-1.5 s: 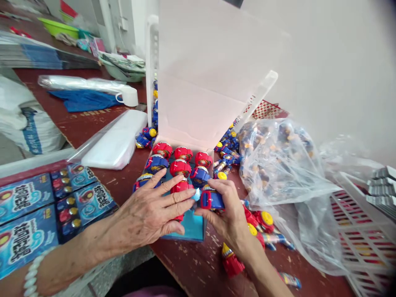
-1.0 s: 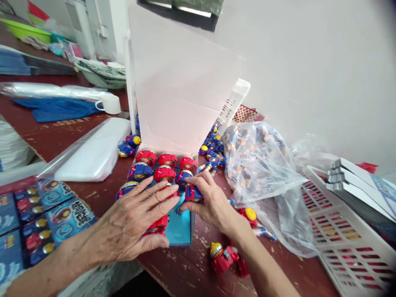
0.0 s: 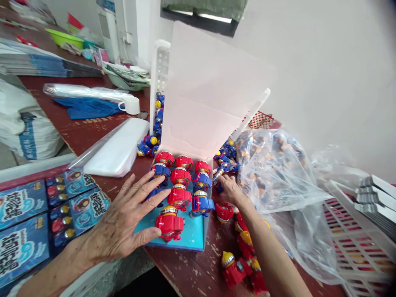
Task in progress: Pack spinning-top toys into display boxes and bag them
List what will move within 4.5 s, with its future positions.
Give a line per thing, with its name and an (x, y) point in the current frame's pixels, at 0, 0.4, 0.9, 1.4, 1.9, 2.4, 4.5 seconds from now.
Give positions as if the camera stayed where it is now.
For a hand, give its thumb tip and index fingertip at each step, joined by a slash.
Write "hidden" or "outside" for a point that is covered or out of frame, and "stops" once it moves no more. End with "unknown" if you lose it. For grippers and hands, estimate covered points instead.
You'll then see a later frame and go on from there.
blue spinning-top toy: hidden (257, 204) outside (135, 241) (133, 237) (143, 229) (143, 229)
left hand: (161, 230)/(171, 191) (143, 236)/(150, 200) outside (82, 229)/(110, 191) (92, 235)/(127, 198) (105, 231)/(123, 195) outside/(218, 254)
right hand: (225, 194)/(216, 182) (265, 212)/(263, 191) unknown

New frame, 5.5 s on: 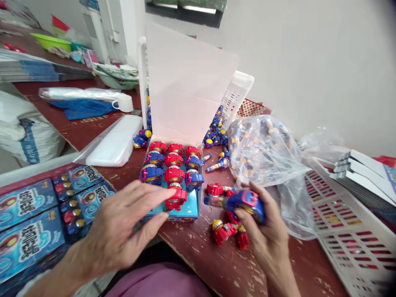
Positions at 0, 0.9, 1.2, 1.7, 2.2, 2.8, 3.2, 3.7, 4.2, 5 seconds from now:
blue spinning-top toy: (246, 204) (201, 208) (185, 204) (191, 202) stops
left hand: (166, 214)/(180, 193) (169, 198)/(181, 189) (169, 197)/(179, 187) (139, 173)/(150, 157) (144, 179)/(156, 161) (161, 201)/(174, 186) (159, 199)/(172, 185) (156, 201)/(170, 184) (127, 133)/(133, 116) (132, 108)/(147, 121)
right hand: (238, 208)/(249, 184) (196, 218)/(193, 191) (183, 215)/(176, 188) (200, 193)/(206, 166) (205, 179)/(203, 163) (196, 183)/(198, 177) (193, 211)/(195, 186) (196, 207)/(196, 182) (195, 163)/(191, 157) (224, 119)/(210, 133)

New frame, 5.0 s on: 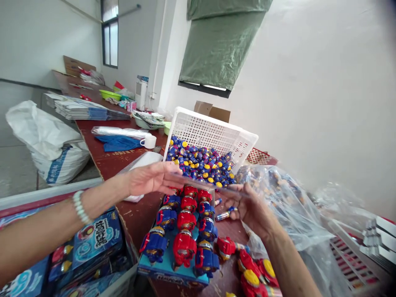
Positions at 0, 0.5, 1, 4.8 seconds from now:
blue cardboard display box: (183, 231) (185, 231) (185, 228) (215, 241)
left hand: (178, 165)/(181, 171) (171, 200)/(177, 181) (164, 201)/(171, 187) (137, 182)/(131, 178)
right hand: (242, 179)/(229, 186) (221, 215)/(220, 198) (217, 220)/(218, 205) unknown

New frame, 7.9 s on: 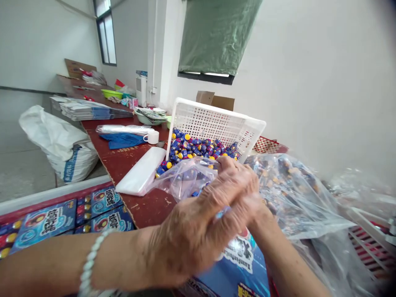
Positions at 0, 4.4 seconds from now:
clear plastic bag: (186, 177) (230, 205)
left hand: (216, 199)/(241, 180) (202, 207)/(205, 202)
right hand: (219, 166)/(217, 169) (263, 246)/(257, 237)

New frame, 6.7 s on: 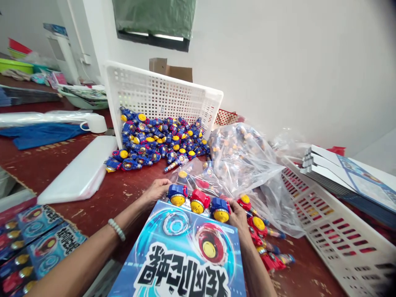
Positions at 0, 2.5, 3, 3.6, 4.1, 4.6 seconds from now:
blue cardboard display box: (186, 256) hidden (193, 231) (188, 218) (188, 227) (184, 226)
clear plastic bag: (198, 180) hidden (196, 177) (183, 178) (187, 191) (186, 188)

